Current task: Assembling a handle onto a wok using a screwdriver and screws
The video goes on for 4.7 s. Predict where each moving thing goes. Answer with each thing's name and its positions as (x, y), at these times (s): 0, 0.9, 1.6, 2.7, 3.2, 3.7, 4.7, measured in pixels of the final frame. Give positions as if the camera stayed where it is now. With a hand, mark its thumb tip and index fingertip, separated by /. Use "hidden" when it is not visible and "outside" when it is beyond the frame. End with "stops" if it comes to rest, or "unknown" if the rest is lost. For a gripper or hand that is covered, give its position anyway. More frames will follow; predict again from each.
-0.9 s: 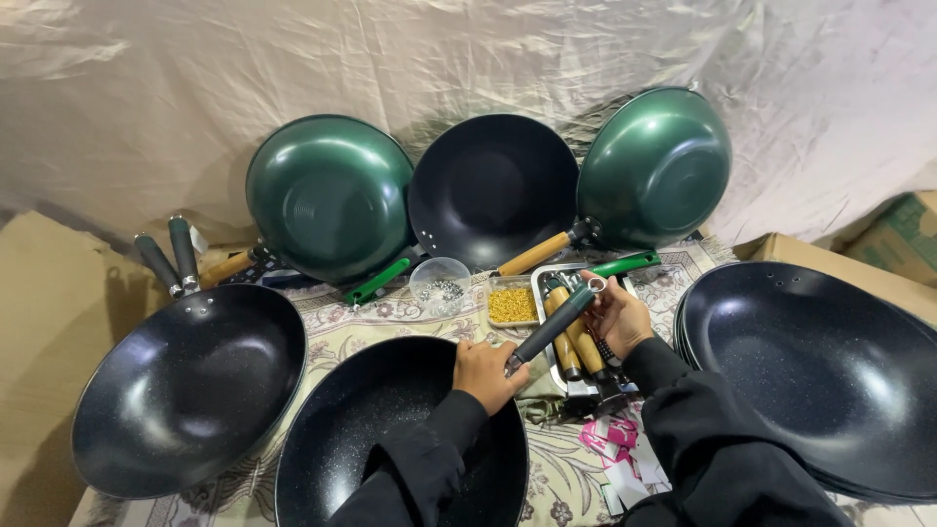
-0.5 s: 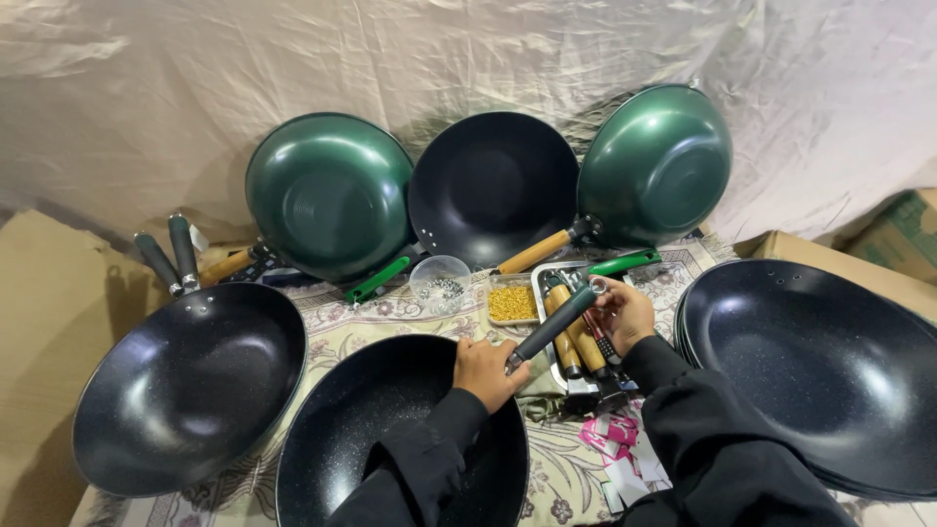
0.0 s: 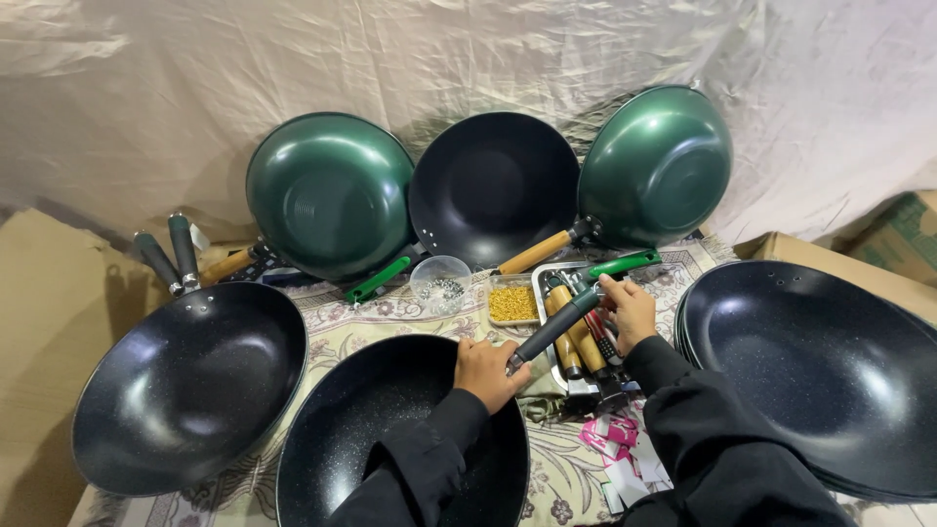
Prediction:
right hand: (601, 277)/(606, 292) (599, 275)/(594, 277) (604, 284)/(592, 274) (602, 291)/(599, 274) (604, 293)/(594, 267) (600, 281)/(596, 269) (592, 279)/(601, 276)

